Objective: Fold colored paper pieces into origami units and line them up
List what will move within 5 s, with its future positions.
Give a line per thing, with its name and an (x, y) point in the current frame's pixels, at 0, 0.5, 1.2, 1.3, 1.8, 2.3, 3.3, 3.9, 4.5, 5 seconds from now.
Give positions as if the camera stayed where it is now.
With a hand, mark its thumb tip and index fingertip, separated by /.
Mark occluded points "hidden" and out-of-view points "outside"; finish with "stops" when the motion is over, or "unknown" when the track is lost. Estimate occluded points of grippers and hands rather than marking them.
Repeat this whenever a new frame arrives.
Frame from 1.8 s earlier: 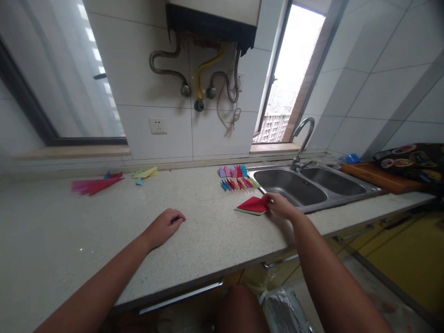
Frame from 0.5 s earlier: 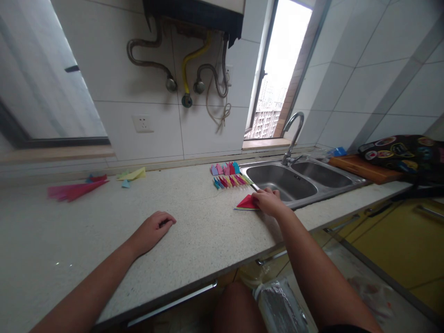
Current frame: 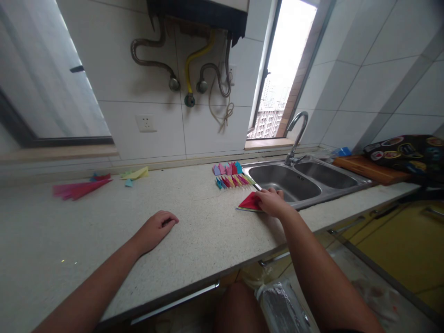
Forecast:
stack of folded paper planes with red top: (251, 203) (253, 204) (253, 204) (254, 203) (260, 203) stops
light green origami piece: (126, 175) (126, 175) (126, 175) (126, 175) (126, 175) (126, 175) (132, 172) (129, 172) (146, 190) (156, 201)
left hand: (175, 221)/(178, 223) (175, 221)/(178, 223) (174, 221)/(177, 223) (174, 221)/(177, 223) (173, 220)/(177, 222) (173, 219)/(177, 221) (130, 168)/(128, 165) (129, 171)/(129, 171) (150, 192)/(149, 180) (160, 207)/(162, 196)
right hand: (261, 201)/(256, 201) (262, 200)/(259, 204) (263, 202)/(259, 204) (264, 202)/(256, 201) (199, 199)/(190, 200) (171, 205)/(166, 206) (174, 199)/(169, 200) (175, 198)/(169, 200) (171, 197)/(168, 198) (162, 203)/(160, 200)

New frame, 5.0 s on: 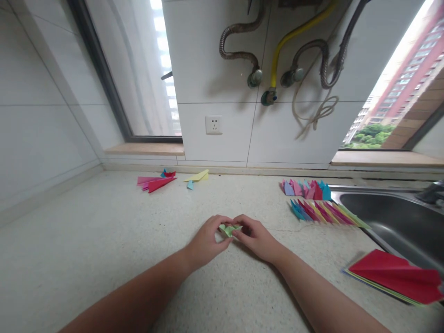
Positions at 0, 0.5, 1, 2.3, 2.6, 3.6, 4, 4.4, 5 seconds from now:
left hand: (231, 239)/(235, 224) (233, 240)/(233, 224) (231, 234)/(230, 227) (230, 231)/(230, 230) (231, 231)/(230, 232) (233, 232)/(227, 236) (233, 232)/(229, 235) (236, 235)/(233, 236) (237, 235)/(236, 237)
right hand: (234, 233)/(231, 226) (236, 231)/(233, 227) (236, 230)/(234, 228) (236, 231)/(236, 233) stops

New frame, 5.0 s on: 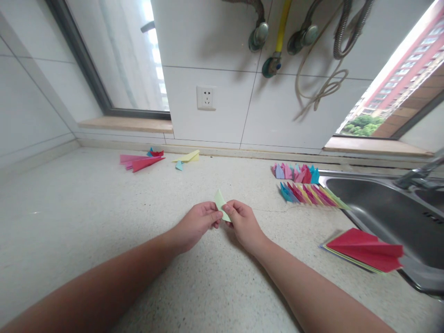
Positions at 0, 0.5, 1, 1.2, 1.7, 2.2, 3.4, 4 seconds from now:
light green origami piece: (222, 205) (221, 204) (217, 200) (219, 201) (219, 202) (224, 217) (224, 224) (220, 208)
left hand: (224, 215)/(223, 217) (225, 216)/(224, 224) (222, 213)/(221, 219) (221, 212)/(221, 219) (223, 213)/(221, 220) (225, 217)/(223, 219) (224, 215)/(224, 216) (217, 205)/(218, 204)
right hand: (222, 205)/(224, 214) (222, 206)/(223, 219) (222, 207)/(224, 219) (222, 210)/(223, 222) (222, 213)/(228, 225) (224, 209)/(228, 213) (226, 208)/(227, 210) (223, 210)/(224, 211)

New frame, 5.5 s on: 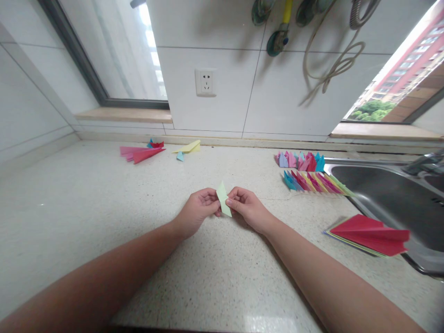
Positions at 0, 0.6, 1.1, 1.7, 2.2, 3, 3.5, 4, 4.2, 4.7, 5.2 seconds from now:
light green origami piece: (223, 200) (221, 201) (221, 202) (221, 202) (225, 196) (223, 193) (222, 194) (222, 195) (222, 194) (220, 190) (222, 190)
left hand: (224, 203)/(223, 200) (223, 206)/(220, 204) (223, 207)/(220, 206) (225, 203)/(222, 203) (222, 196)/(219, 196) (222, 195)/(220, 198) (222, 195)/(219, 198) (221, 195)/(221, 200) (222, 195)/(221, 199) (218, 192)/(217, 187) (217, 191)/(217, 187)
right hand: (225, 202)/(230, 203) (224, 204)/(230, 206) (224, 204)/(230, 208) (224, 203)/(230, 207) (227, 197)/(232, 202) (228, 198)/(231, 203) (227, 199)/(231, 203) (226, 200)/(230, 205) (226, 200)/(230, 204) (231, 198)/(229, 199) (237, 195)/(234, 195)

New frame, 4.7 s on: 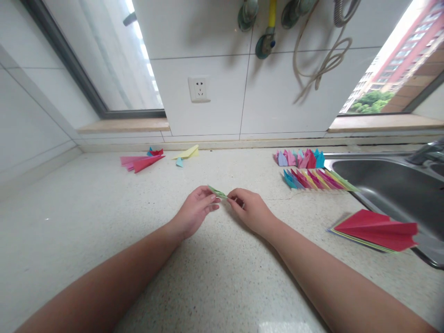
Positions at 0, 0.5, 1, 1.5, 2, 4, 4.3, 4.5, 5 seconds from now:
light green origami piece: (219, 193) (220, 194) (270, 169) (389, 199) (390, 213) (373, 207) (371, 206) stops
left hand: (216, 196)/(215, 191) (215, 195)/(215, 191) (217, 201)/(217, 189) (219, 205)/(221, 203) stops
right hand: (230, 201)/(228, 202) (235, 197)/(233, 198) (290, 184)/(288, 183) (411, 216)/(407, 218) (419, 232)/(415, 232) (389, 218)/(393, 220) (386, 213)/(391, 217) (391, 214)/(396, 221) (385, 217)/(392, 220)

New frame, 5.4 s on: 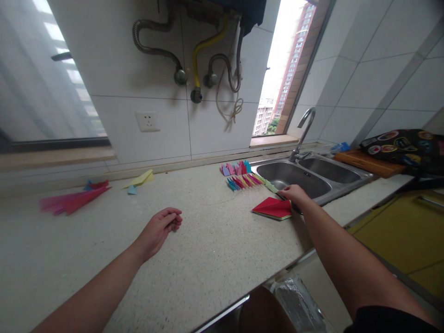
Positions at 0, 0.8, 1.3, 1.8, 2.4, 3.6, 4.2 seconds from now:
light blue origami piece: (132, 191) (132, 191) (132, 191) (132, 191) (132, 190) (173, 210) (171, 209)
left hand: (177, 215)/(180, 214) (175, 214)/(179, 213) (179, 213)/(180, 216) (140, 195)/(134, 187) (135, 191)/(130, 188) (170, 210)/(175, 209) (175, 217)/(175, 206)
right hand: (278, 193)/(282, 195) (188, 199)/(187, 202) (176, 203)/(176, 209) (178, 200)/(178, 206) (179, 201)/(179, 207) (173, 223)/(168, 204) (174, 214)/(170, 204)

